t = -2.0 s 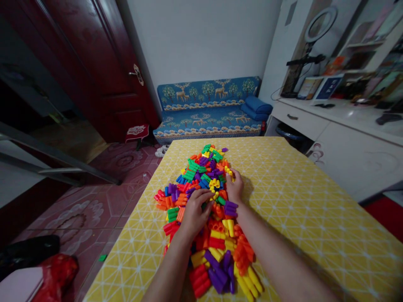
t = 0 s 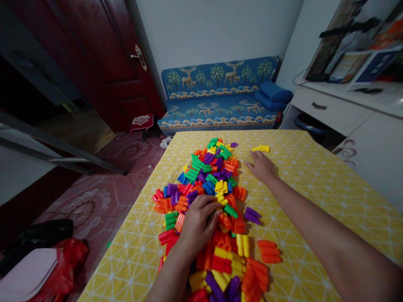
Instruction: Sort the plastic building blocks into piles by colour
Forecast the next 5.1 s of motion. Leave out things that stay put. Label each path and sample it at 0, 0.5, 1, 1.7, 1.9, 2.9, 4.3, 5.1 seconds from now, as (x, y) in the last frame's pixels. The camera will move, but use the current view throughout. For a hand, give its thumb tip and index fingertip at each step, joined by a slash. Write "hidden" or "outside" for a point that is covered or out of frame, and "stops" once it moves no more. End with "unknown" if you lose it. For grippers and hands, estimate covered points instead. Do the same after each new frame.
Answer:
purple building block: (234, 145) (237, 149) (239, 152) (256, 199) (250, 207) (286, 199) (297, 174) (291, 149)
purple building block: (253, 216) (253, 216) (253, 216) (253, 216) (254, 218) (266, 195) (278, 191) (278, 191)
right hand: (246, 161)/(250, 152) (238, 154)/(230, 140) (239, 155)/(238, 152) (254, 197)/(253, 193) (247, 212)/(244, 196) (276, 194)/(280, 181) (289, 186)/(294, 175) (274, 160)/(285, 152)

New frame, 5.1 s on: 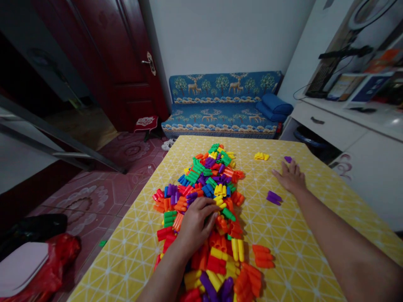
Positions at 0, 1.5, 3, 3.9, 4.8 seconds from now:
purple building block: (288, 159) (296, 163) stops
purple building block: (275, 198) (284, 162) (293, 166) stops
blue building block: hidden hidden hidden (222, 211) (205, 256)
left hand: (217, 213)/(224, 209) (217, 213)/(223, 210) (217, 214)/(223, 210) (199, 201)/(205, 195) (208, 208)/(211, 202)
right hand: (273, 169)/(283, 162) (276, 172)/(283, 165) (229, 201)/(228, 184) (219, 216)/(221, 193) (233, 216)/(225, 205)

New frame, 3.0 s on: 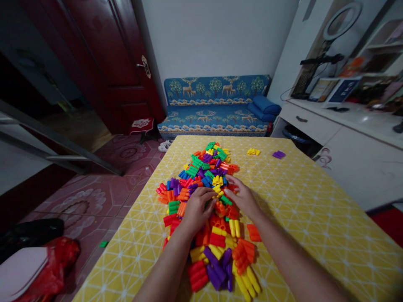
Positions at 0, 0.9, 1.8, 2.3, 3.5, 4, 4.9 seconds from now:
blue building block: hidden (221, 195) (207, 232) stops
pair of orange building blocks: hidden hidden hidden hidden (227, 192) (227, 194) (267, 178)
left hand: (216, 199)/(221, 196) (200, 189)/(205, 184) (208, 195)/(211, 189) (208, 196)/(212, 186) (203, 191)/(208, 188) (204, 192)/(209, 188) (212, 197)/(214, 194)
right hand: (226, 189)/(225, 175) (218, 199)/(219, 181) (230, 202)/(222, 193) unknown

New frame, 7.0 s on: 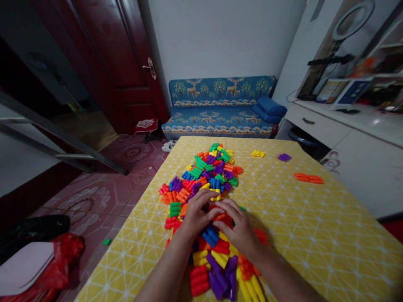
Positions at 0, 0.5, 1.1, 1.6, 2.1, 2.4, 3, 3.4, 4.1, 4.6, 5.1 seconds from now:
pair of orange building blocks: (309, 179) (309, 179) (309, 179) (301, 174) stops
orange building block: (220, 217) (257, 193) (312, 189) (305, 179) stops
bunch of yellow building blocks: hidden hidden hidden hidden (221, 201) (221, 201) (215, 195) (217, 199) (222, 198) (222, 197) (254, 182)
left hand: (224, 210)/(221, 196) (218, 204)/(222, 203) (218, 203)/(222, 204) (219, 203)/(222, 205) (214, 198)/(216, 194) (212, 199)/(213, 190) (211, 198)/(210, 190) (214, 202)/(215, 202) (215, 201)/(215, 198) (214, 200)/(214, 197) (209, 196)/(212, 188)
right hand: (217, 219)/(215, 203) (253, 196)/(253, 184) (302, 190)/(323, 186) (299, 177)/(317, 174) (274, 195)/(284, 186) (235, 205)/(233, 195) (215, 211)/(213, 190) (216, 206)/(217, 187) (221, 200)/(221, 196) (221, 200)/(218, 199) (254, 182)/(249, 186)

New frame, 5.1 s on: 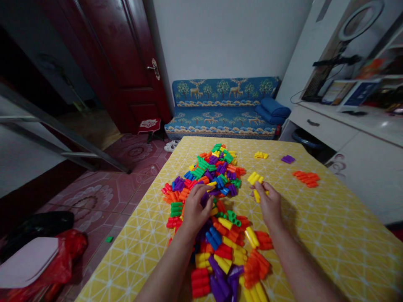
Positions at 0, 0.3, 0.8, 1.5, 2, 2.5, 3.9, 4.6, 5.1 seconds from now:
bunch of yellow building blocks: (257, 183) (278, 191) (268, 178) (266, 166) (266, 164) (265, 158) stops
right hand: (257, 183)/(252, 187) (273, 190)/(281, 179) (263, 183)/(268, 174) (264, 170)/(268, 174) (263, 171)/(265, 169) (258, 172)/(260, 170) (248, 262)/(253, 225) (236, 169)/(228, 166) (236, 176)/(225, 171)

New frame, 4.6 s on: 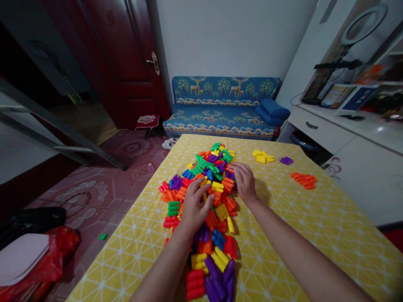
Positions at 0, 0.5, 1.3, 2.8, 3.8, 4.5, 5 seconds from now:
bunch of orange building blocks: hidden hidden hidden (217, 194) (222, 194) (260, 187) (295, 192)
left hand: (212, 194)/(213, 185) (214, 198)/(214, 185) (218, 202)/(221, 200) (214, 196)/(214, 191) (214, 198)/(217, 190) (217, 197)/(208, 203) (217, 197)/(209, 203)
right hand: (236, 169)/(227, 166) (236, 176)/(224, 171) (236, 204)/(236, 203) (225, 202)/(225, 195) (229, 197)/(227, 193) (264, 186)/(261, 189) unknown

